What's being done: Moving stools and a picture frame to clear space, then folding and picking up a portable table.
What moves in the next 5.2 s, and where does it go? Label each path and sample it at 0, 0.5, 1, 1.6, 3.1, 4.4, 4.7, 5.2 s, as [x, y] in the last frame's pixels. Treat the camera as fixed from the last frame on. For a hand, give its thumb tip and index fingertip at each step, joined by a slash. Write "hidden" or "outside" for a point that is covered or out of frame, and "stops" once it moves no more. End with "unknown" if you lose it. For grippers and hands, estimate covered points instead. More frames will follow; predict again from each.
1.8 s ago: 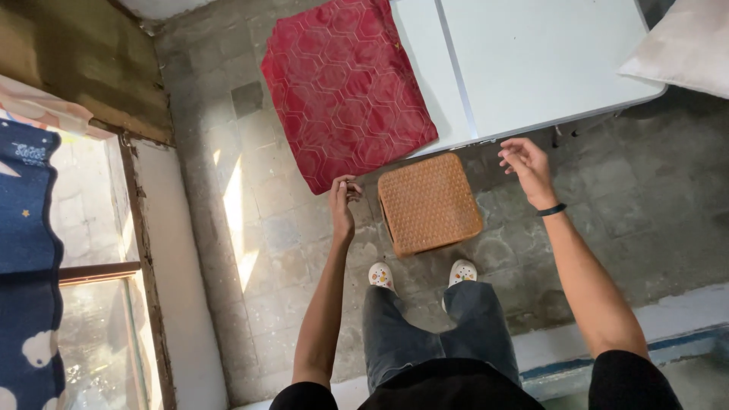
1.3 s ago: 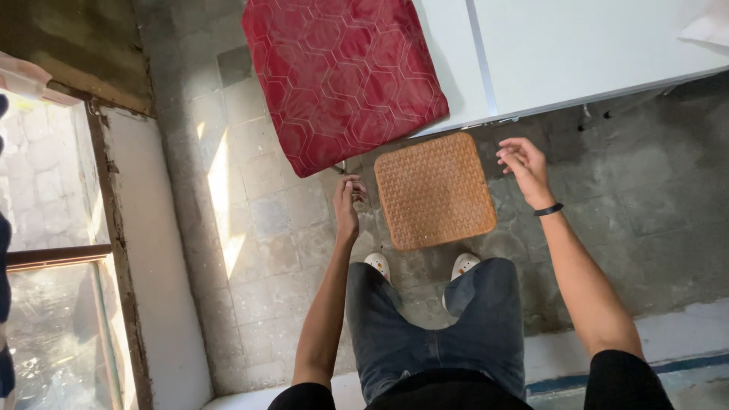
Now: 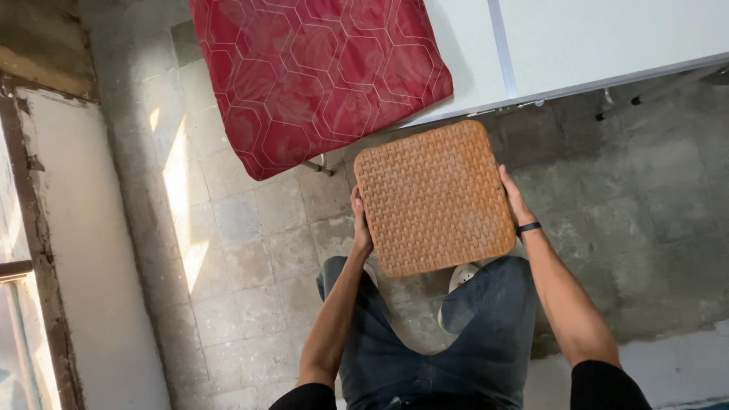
brown woven-pattern plastic stool: [434, 198] [461, 220] [515, 274] [608, 325] outside outside outside outside
left hand: [356, 199]/[362, 182] [372, 217]/[378, 190] [407, 248]/[420, 215] [541, 251]/[544, 223] outside outside outside outside
right hand: [502, 166]/[477, 169] [547, 193]/[515, 191] [629, 258]/[587, 233] outside/[674, 325] outside outside outside outside

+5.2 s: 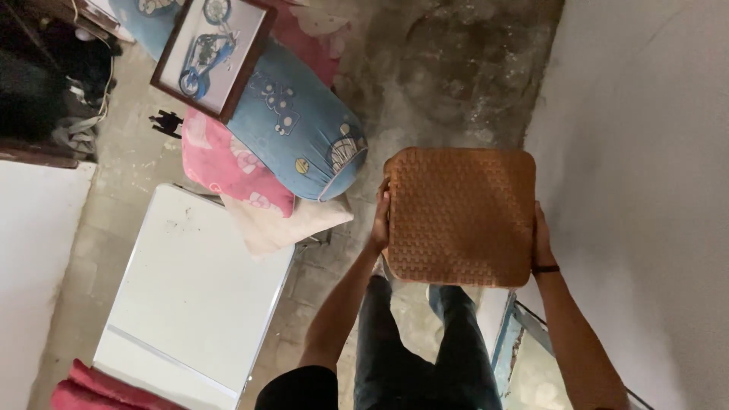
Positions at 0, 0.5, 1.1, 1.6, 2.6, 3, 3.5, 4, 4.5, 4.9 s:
brown woven-pattern plastic stool: [459, 216] [443, 190] [422, 170] [402, 158] [409, 154] [378, 179] stops
left hand: [384, 192]/[390, 177] [373, 164]/[379, 149] [364, 163]/[363, 147] [356, 163]/[355, 149] [349, 174]/[351, 165] [332, 210]/[337, 205] [245, 310]/[246, 279] outside outside outside
right hand: [536, 202]/[513, 196] [496, 169]/[484, 164] [459, 152]/[446, 149] [434, 139]/[425, 137] [429, 135]/[426, 127] [434, 160]/[435, 144] [355, 209]/[345, 187] [229, 361]/[213, 353] outside outside

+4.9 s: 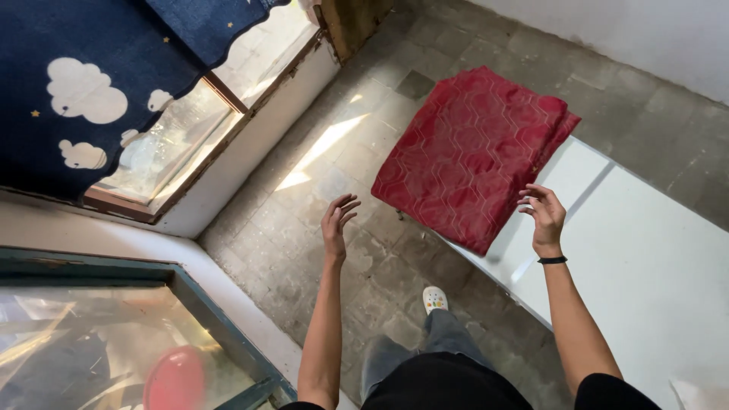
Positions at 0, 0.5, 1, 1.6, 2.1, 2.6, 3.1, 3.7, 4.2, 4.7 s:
red hexagon-patterned cloth: [473, 157] [473, 157] [473, 157] [473, 157] [473, 157] [473, 157] [470, 154] [489, 124] [503, 26] outside
left hand: [338, 206]/[348, 193] [321, 102]/[334, 98] [366, 21]/[381, 24] outside outside [523, 47]/[529, 55] [537, 92]/[555, 84] [536, 50]/[550, 36] outside outside
right hand: [533, 196]/[528, 183] [503, 110]/[502, 100] [506, 83]/[509, 73] [519, 61]/[527, 53] [497, 115]/[508, 113] [506, 164]/[519, 165] [515, 199]/[525, 219] [519, 167]/[527, 174] [534, 73]/[552, 76] [548, 8]/[570, 2]

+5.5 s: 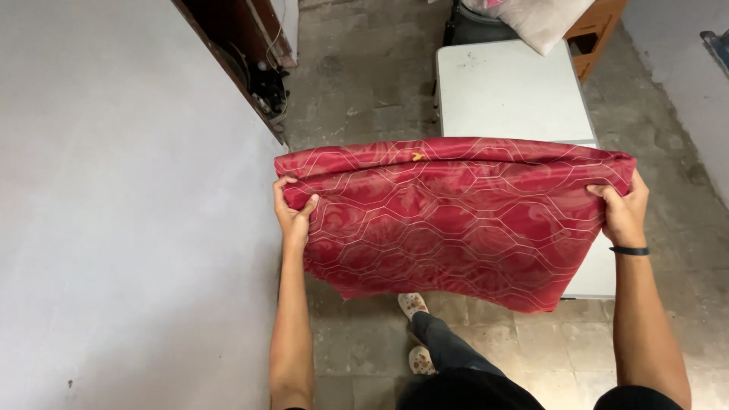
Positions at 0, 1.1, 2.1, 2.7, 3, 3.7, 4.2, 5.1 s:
red hexagon-patterned cloth: [450, 222] [415, 83] outside outside outside outside outside outside
left hand: [319, 195]/[295, 181] [343, 32]/[332, 7] outside outside outside outside outside outside
right hand: [593, 186]/[603, 164] [541, 129]/[557, 114] [523, 55]/[538, 42] [494, 64]/[505, 59] [456, 70]/[466, 66] outside outside outside

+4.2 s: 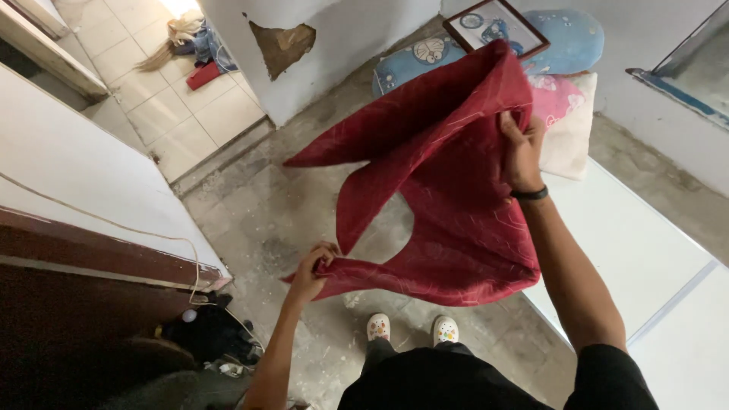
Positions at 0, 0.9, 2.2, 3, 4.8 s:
red hexagon-patterned cloth: [456, 188] [435, 116] [356, 144] [303, 160] hidden
left hand: [328, 271]/[324, 264] [331, 105]/[301, 82] [275, 13]/outside outside unknown
right hand: [504, 113]/[497, 112] [531, 67]/[514, 46] [425, 212]/[431, 152] [402, 256]/[400, 246] unknown

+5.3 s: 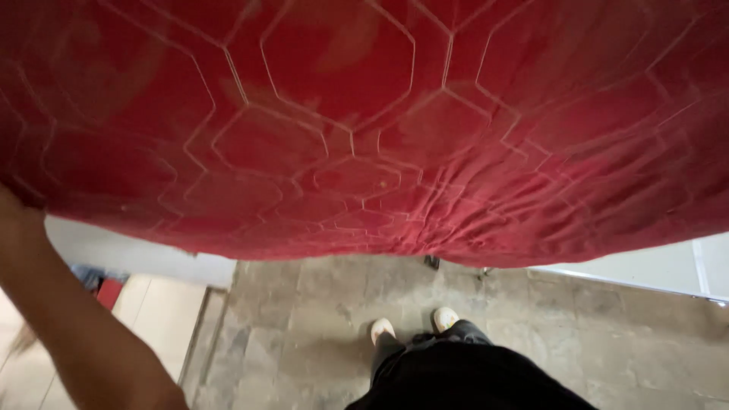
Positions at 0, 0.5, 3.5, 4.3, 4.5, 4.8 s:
red hexagon-patterned cloth: [382, 137] [361, 125] [380, 109] [410, 163] stops
right hand: [661, 113]/[654, 102] [611, 137]/[610, 128] outside [549, 28]/[546, 24] [538, 55]/[534, 53] [540, 97]/[536, 94]

